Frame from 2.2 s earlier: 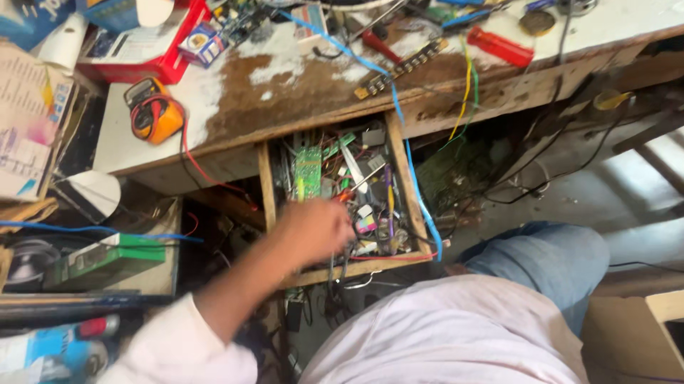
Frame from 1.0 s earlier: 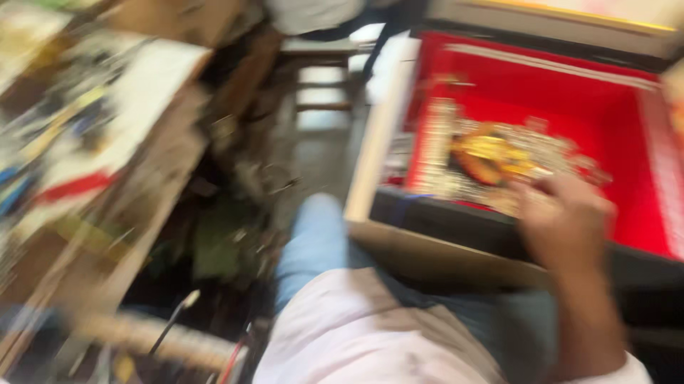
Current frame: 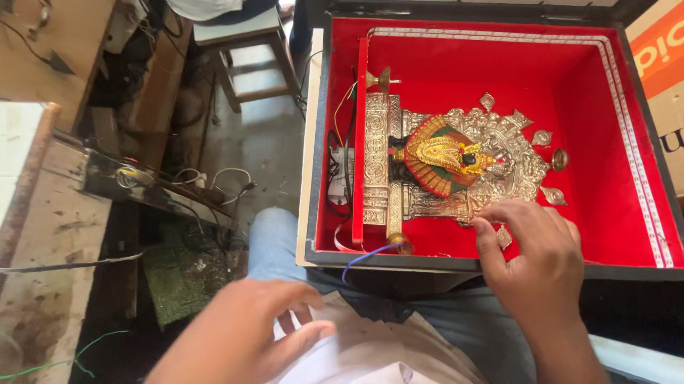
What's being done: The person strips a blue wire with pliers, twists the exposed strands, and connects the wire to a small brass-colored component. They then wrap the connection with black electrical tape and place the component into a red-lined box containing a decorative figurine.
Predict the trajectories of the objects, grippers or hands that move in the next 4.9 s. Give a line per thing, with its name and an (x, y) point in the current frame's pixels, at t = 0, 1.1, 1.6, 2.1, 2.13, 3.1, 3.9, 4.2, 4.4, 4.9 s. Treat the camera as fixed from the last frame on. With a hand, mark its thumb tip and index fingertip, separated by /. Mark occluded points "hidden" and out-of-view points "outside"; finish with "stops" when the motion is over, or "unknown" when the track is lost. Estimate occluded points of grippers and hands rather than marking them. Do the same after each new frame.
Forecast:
black electrical tape roll: hidden hidden (282, 50) (295, 85) (295, 83) (415, 323) (394, 351) (388, 358) (391, 362) (404, 366)
left hand: (319, 337)/(310, 312) (280, 191)/(275, 160) (266, 119)/(263, 106) (298, 84)/(293, 59) (303, 85)/(299, 63) (399, 359)/(396, 305) (391, 348)/(396, 313) (402, 381)/(402, 326) outside/(412, 330) outside/(409, 335)
right hand: (477, 222)/(485, 216) (477, 204)/(487, 201) (481, 214)/(492, 208) (490, 202)/(494, 202) (491, 201)/(495, 202) (434, 324)/(419, 283) (429, 361)/(437, 324) (412, 368)/(423, 347) (412, 369)/(429, 350) (415, 372)/(428, 359)

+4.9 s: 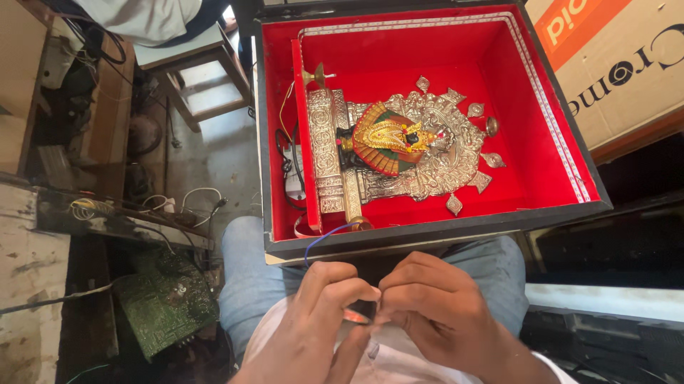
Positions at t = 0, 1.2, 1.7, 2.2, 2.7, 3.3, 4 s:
black electrical tape roll: (360, 309) (340, 312) (316, 252) (362, 179) (366, 184) (375, 186) (378, 176)
left hand: (364, 337)/(366, 287) (361, 323)/(341, 281) (348, 256)/(319, 220) (360, 200)/(377, 149) (385, 207)/(384, 138) (381, 215)/(390, 147) (386, 202)/(380, 192)
right hand: (377, 319)/(383, 302) (373, 306)/(378, 293) (400, 310)/(399, 300) (396, 178)/(393, 164) (406, 177)/(401, 170) (404, 180)/(406, 169) (422, 166)/(446, 161)

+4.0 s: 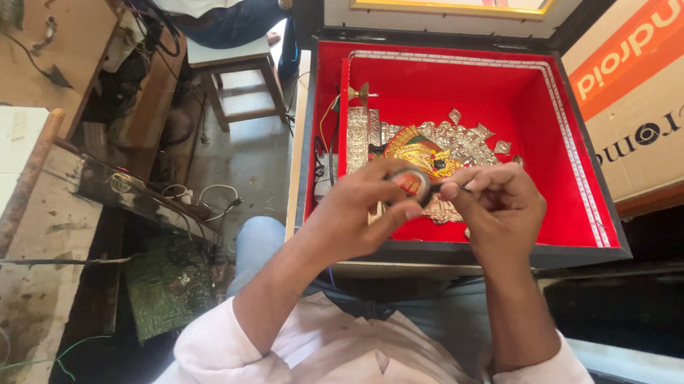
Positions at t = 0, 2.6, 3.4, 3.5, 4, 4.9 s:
black electrical tape roll: (409, 188) (120, 196) hidden hidden hidden hidden
strip of black tape: (449, 188) hidden (445, 122) (447, 129) (453, 131) (447, 140)
small brass lamp: hidden hidden (424, 199) (425, 191) (432, 182) (422, 192)
thin blue wire: (330, 275) (347, 243) (393, 176) (392, 170) (398, 212) (409, 261)
left hand: (414, 213)/(408, 204) (204, 171)/(181, 146) (400, 182)/(407, 183) (397, 177)/(407, 178) (394, 181)/(397, 161) (404, 195)/(399, 205)
right hand: (450, 186)/(475, 185) (394, 231)/(360, 168) (428, 200)/(453, 108) (427, 211)/(458, 115) (420, 202)/(468, 116) (417, 206)/(461, 120)

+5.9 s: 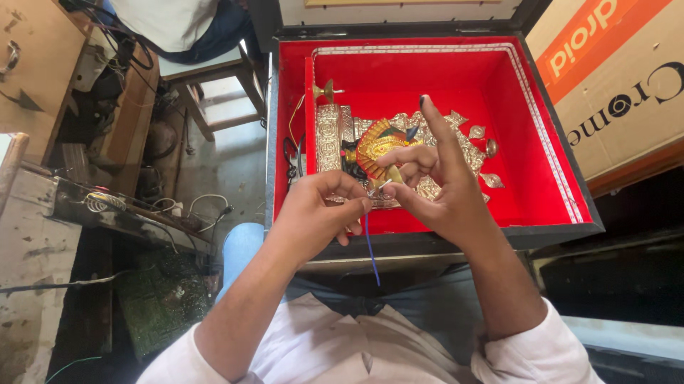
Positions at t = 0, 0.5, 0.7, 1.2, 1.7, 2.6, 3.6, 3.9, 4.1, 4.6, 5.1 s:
strip of black tape: (415, 124) (407, 128) (408, 129) (423, 132) (378, 208) (384, 193) (378, 204) (372, 215) (365, 216) stops
small brass lamp: (389, 179) (385, 182) (386, 179) (381, 178) (377, 175) (381, 164) (378, 173) (383, 191) (377, 196) stops
thin blue wire: (370, 245) (362, 250) (363, 252) (355, 245) (371, 240) (380, 230) (346, 239) (323, 246) (324, 251) (325, 264) (327, 277)
left hand: (367, 204)/(366, 201) (367, 207)/(369, 199) (369, 207)/(372, 208) (364, 195)/(373, 202) (357, 205)/(366, 190) (368, 204)/(377, 188) (357, 193)/(363, 187) (361, 204)/(364, 201) (359, 209)/(358, 201) stops
right hand: (387, 189)/(427, 100) (386, 189)/(420, 105) (387, 188)/(419, 105) (416, 160)/(435, 117) (388, 214)/(401, 155) (394, 198)/(401, 179) (396, 175)/(391, 142) (398, 184)/(382, 165) (394, 185)/(382, 172) stops

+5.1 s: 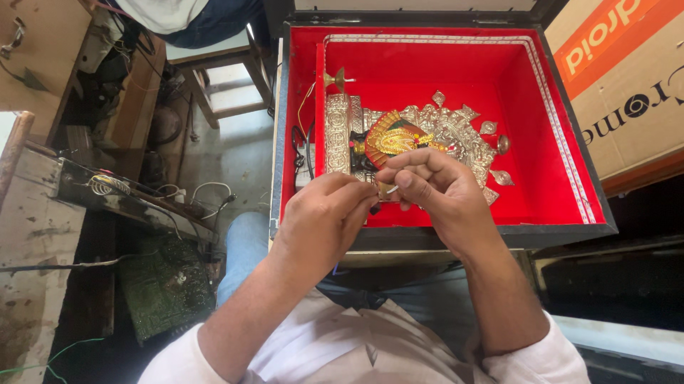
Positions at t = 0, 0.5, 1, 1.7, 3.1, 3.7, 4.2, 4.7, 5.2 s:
strip of black tape: (375, 206) (378, 205) hidden hidden (397, 193) (381, 172) (380, 177) stops
small brass lamp: (388, 190) (388, 191) (386, 185) (387, 180) (410, 168) (380, 146) (384, 149) (380, 161) (380, 168)
thin blue wire: (336, 268) (352, 261) (346, 262) hidden (383, 237) (392, 215) (378, 222) (383, 228) (381, 231)
left hand: (372, 202)/(374, 191) (369, 202)/(369, 197) (373, 197)/(365, 191) (371, 196)/(371, 188) (388, 188)/(390, 182) (366, 164)/(378, 165) (373, 173)/(378, 163) (380, 184)/(367, 162) (382, 182)/(360, 164)
right hand: (404, 174)/(392, 164) (404, 174)/(393, 166) (405, 172)/(392, 165) (401, 167)/(390, 164) (414, 168)/(403, 143) (406, 176)/(412, 161) (391, 177)/(392, 166) (392, 182)/(417, 181) (389, 183)/(414, 180)

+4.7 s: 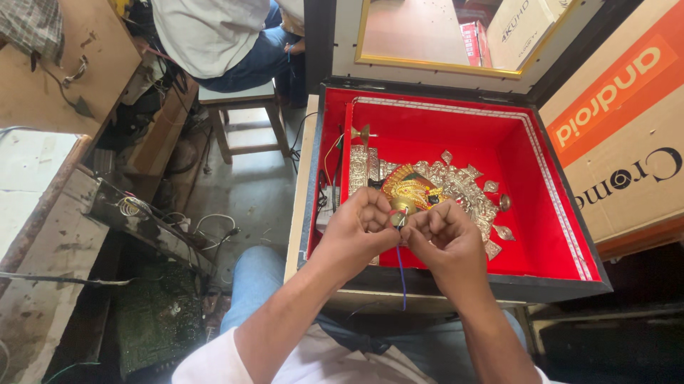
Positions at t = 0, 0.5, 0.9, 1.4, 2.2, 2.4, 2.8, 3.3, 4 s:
left hand: (401, 230)/(389, 209) (404, 229)/(384, 211) (404, 227)/(380, 213) (398, 228)/(377, 207) (398, 228)/(382, 216) (395, 226)/(385, 224) (402, 228)/(396, 227) (402, 230)/(394, 232) (401, 229)/(386, 218)
right hand: (411, 230)/(435, 230) (409, 230)/(432, 229) (407, 227)/(427, 234) (405, 228)/(421, 234) (405, 226)/(419, 227) (409, 222)/(423, 224) (414, 222)/(429, 230) (408, 231)/(426, 229) (409, 231)/(416, 222)

